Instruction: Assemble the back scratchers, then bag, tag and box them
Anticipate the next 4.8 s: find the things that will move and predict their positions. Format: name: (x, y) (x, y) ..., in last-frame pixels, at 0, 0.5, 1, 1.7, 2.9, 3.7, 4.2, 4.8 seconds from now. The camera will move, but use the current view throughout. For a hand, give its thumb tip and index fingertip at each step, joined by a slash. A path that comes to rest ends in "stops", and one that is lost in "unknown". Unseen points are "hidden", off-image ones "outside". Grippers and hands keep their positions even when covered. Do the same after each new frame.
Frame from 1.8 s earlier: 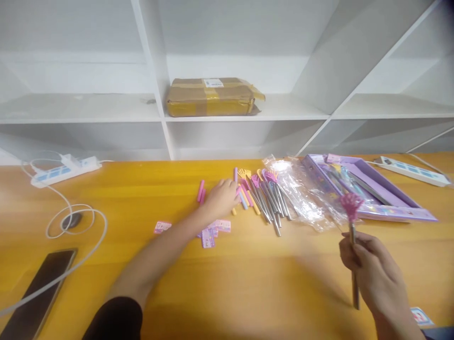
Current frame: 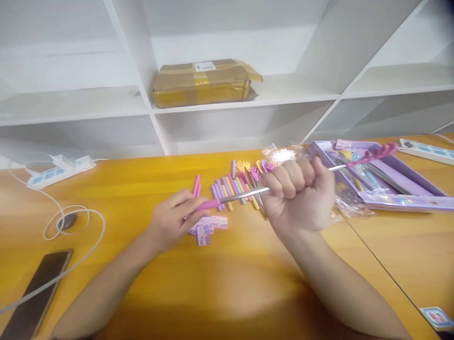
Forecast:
telescopic metal back scratcher with pink claw: (302, 177) (242, 174) (230, 184) (231, 209) (220, 204) (206, 207) (209, 212) (214, 218)
pink handle sleeve: (202, 207) (154, 191) (165, 199) (201, 222) (188, 210) (184, 209) (179, 209) hidden
left hand: (204, 211)/(212, 201) (167, 187)/(171, 186) (185, 197)/(185, 194) (213, 220)/(213, 215) (206, 214)/(203, 206) (192, 211)/(190, 211) (187, 207)/(197, 205) (197, 215)/(205, 212)
right hand: (318, 153)/(309, 185) (333, 139)/(308, 155) unknown

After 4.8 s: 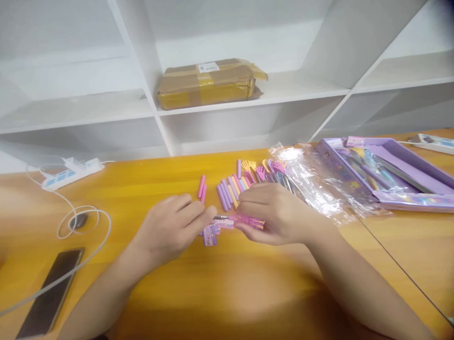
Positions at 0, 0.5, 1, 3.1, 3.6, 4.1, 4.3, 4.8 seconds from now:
telescopic metal back scratcher with pink claw: (221, 217) (219, 216) (217, 203) (246, 157) (240, 167) (239, 191) (220, 205) (218, 199)
pink handle sleeve: hidden hidden hidden (60, 172) (130, 175) (180, 196) (196, 205) (196, 201)
left hand: (204, 214)/(212, 211) (203, 212)/(209, 210) (185, 200)/(194, 199) (92, 168)/(72, 168) (151, 175)/(138, 176) (204, 196)/(187, 199) (215, 203)/(199, 205) (208, 201)/(197, 200)
right hand: (236, 223)/(245, 222) (236, 222)/(242, 218) (250, 208)/(255, 209) unknown

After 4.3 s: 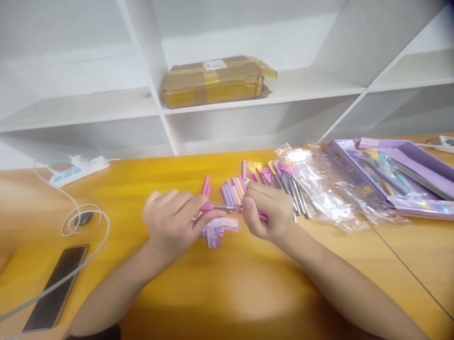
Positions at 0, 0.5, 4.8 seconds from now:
telescopic metal back scratcher with pink claw: (226, 208) (223, 202) (237, 205)
pink handle sleeve: (201, 207) (201, 202) (171, 209)
left hand: (220, 206)/(203, 207) (213, 203)/(202, 202) (192, 214)/(173, 208)
right hand: (244, 198)/(254, 218) (245, 193)/(250, 207) (304, 186)/(298, 201)

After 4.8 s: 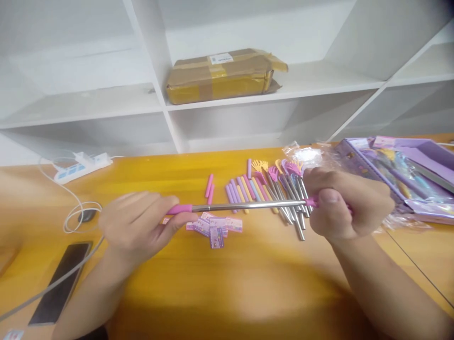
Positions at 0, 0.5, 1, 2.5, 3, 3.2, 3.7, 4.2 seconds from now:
telescopic metal back scratcher with pink claw: (245, 206) (239, 233) (236, 225) (223, 197) (222, 193) (222, 194) (224, 191) (227, 188)
pink handle sleeve: (174, 210) (210, 230) (208, 223) (210, 205) (211, 202) (211, 204) (213, 204) (216, 204)
clear plastic bag: hidden hidden hidden hidden hidden (343, 148) (235, 186) (213, 193)
left hand: (196, 215)/(176, 208) (231, 241)/(209, 227) (220, 226)/(207, 224) (213, 204)/(212, 203) (214, 201)/(215, 189) (220, 208)/(226, 212) (237, 235)/(238, 236) (229, 216)/(224, 222)
right hand: (320, 187)/(312, 203) (266, 228)/(265, 242) (260, 217)/(269, 235) (308, 169)/(339, 181) unknown

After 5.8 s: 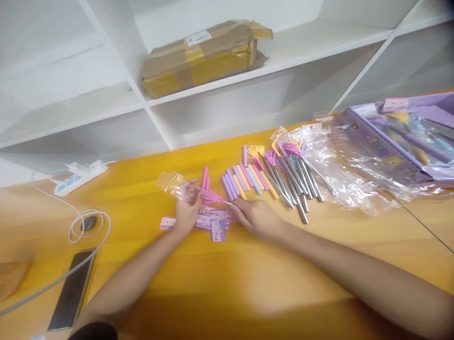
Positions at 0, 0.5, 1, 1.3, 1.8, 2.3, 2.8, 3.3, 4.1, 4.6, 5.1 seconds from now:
telescopic metal back scratcher with pink claw: (228, 203) (229, 201) (230, 201) (230, 201) (230, 203) (230, 202) (228, 203) (221, 203) (206, 202) (197, 192) (199, 189)
pink handle sleeve: hidden hidden hidden hidden hidden hidden hidden (236, 207) (230, 212) (214, 207) (214, 209)
clear plastic bag: (186, 192) (181, 195) (185, 194) (186, 193) (192, 196) (191, 197) (196, 197) (193, 195) (189, 194) (187, 183) (192, 182)
left hand: (205, 192)/(197, 184) (197, 187)/(199, 186) (197, 186)/(199, 187) (202, 189)/(199, 190) (204, 190)/(201, 193) (205, 194)/(204, 192) (215, 201)/(212, 199) (213, 202)/(212, 203) (230, 219)/(229, 216) (212, 203)/(208, 196) (233, 227)/(229, 223)
right hand: (231, 207)/(237, 214) (233, 204)/(238, 211) (235, 204)/(238, 209) (235, 205)/(239, 209) (235, 206)/(238, 210) (235, 205)/(232, 205) (234, 205)/(231, 206) (232, 209)/(231, 205) (232, 215)/(233, 212) (234, 223)/(227, 222) (230, 225)/(224, 221)

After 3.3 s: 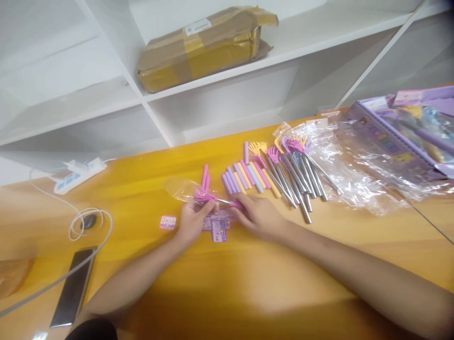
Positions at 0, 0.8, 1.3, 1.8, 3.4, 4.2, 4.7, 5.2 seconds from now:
telescopic metal back scratcher with pink claw: (222, 202) (207, 201) (197, 190) (199, 188) (197, 181) (209, 186) stops
pink handle sleeve: (237, 206) (230, 211) (214, 206) (214, 208) (207, 200) (218, 207) stops
clear plastic bag: (193, 194) (189, 192) (187, 182) (192, 180) (194, 178) (208, 184) (206, 182) (205, 178)
left hand: (214, 201)/(212, 202) (231, 218)/(230, 216) (212, 202)/(208, 195) (234, 226)/(229, 223) (211, 202)/(215, 197) (218, 207)/(223, 206) (219, 208)/(222, 209) (227, 220)/(223, 209)
right hand: (233, 208)/(231, 204) (232, 215)/(234, 212) (235, 223)/(227, 222) (231, 224)/(224, 220) (236, 225)/(224, 229) (227, 222)/(228, 221) (228, 219)/(229, 220) (227, 217)/(230, 217)

